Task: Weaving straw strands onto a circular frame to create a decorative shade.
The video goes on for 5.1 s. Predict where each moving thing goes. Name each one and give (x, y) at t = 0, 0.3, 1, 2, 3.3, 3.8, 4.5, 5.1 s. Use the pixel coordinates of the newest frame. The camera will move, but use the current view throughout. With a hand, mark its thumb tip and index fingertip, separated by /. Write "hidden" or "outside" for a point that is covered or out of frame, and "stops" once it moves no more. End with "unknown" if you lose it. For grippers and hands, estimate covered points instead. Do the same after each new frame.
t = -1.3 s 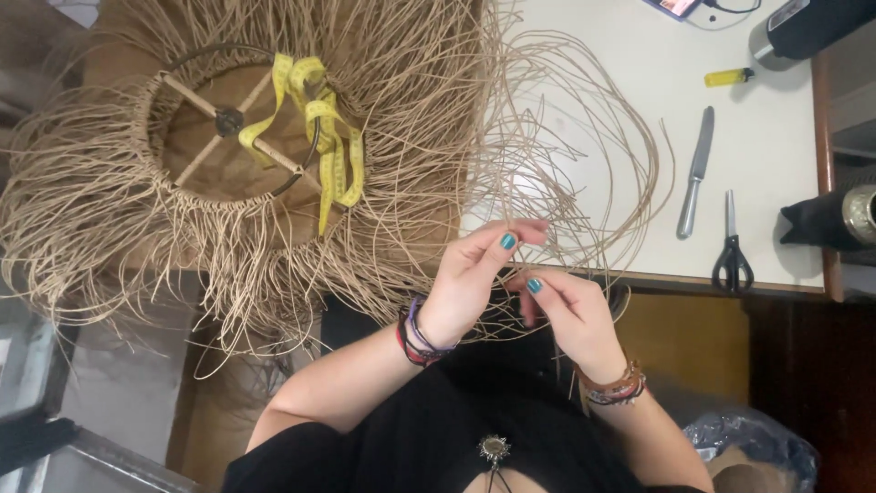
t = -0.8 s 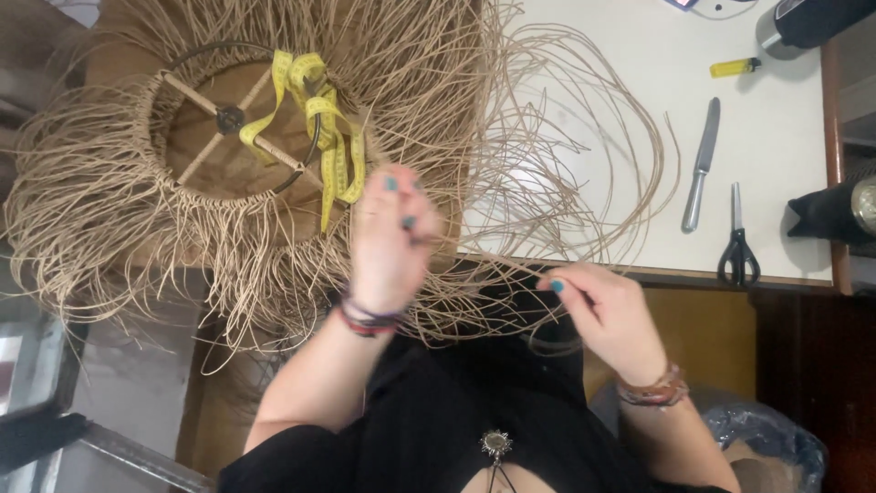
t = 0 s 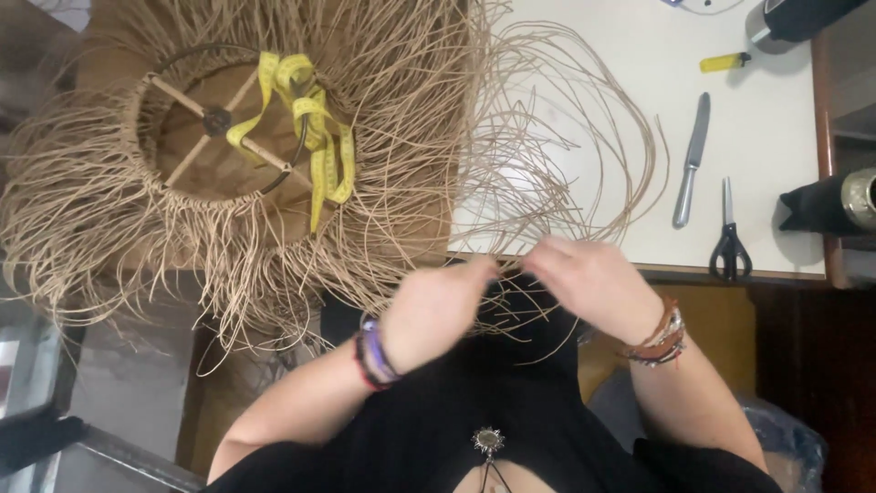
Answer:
single tan straw strand: (508, 260) (451, 266) (340, 242) (303, 211) (291, 247) (273, 189) (278, 211) hidden
left hand: (482, 278)/(488, 273) (405, 283)/(406, 288) (224, 338)/(234, 292) (291, 227)/(298, 225) (287, 231)/(278, 205) (209, 155)/(229, 161) (211, 198)/(235, 183) (239, 272)/(260, 248)
right hand: (531, 268)/(535, 270) (496, 251)/(499, 250) (358, 206)/(340, 225) (341, 228)/(306, 218) (301, 214)/(294, 226) (305, 202)/(312, 210) (317, 236)/(314, 246) (253, 185)/(243, 177)

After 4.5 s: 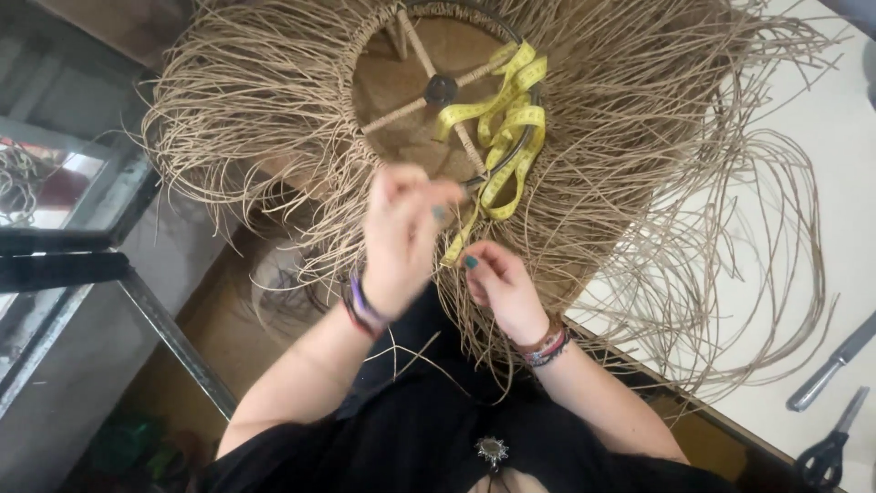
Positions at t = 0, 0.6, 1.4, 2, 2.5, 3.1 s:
left hand: (423, 195)/(458, 194) (382, 254)/(416, 244) (346, 147)/(343, 137) (354, 142)/(350, 141) (359, 148)/(347, 154) (365, 160)/(357, 161)
right hand: (470, 256)/(461, 264) (454, 189)/(448, 176) (469, 148)/(453, 141) stops

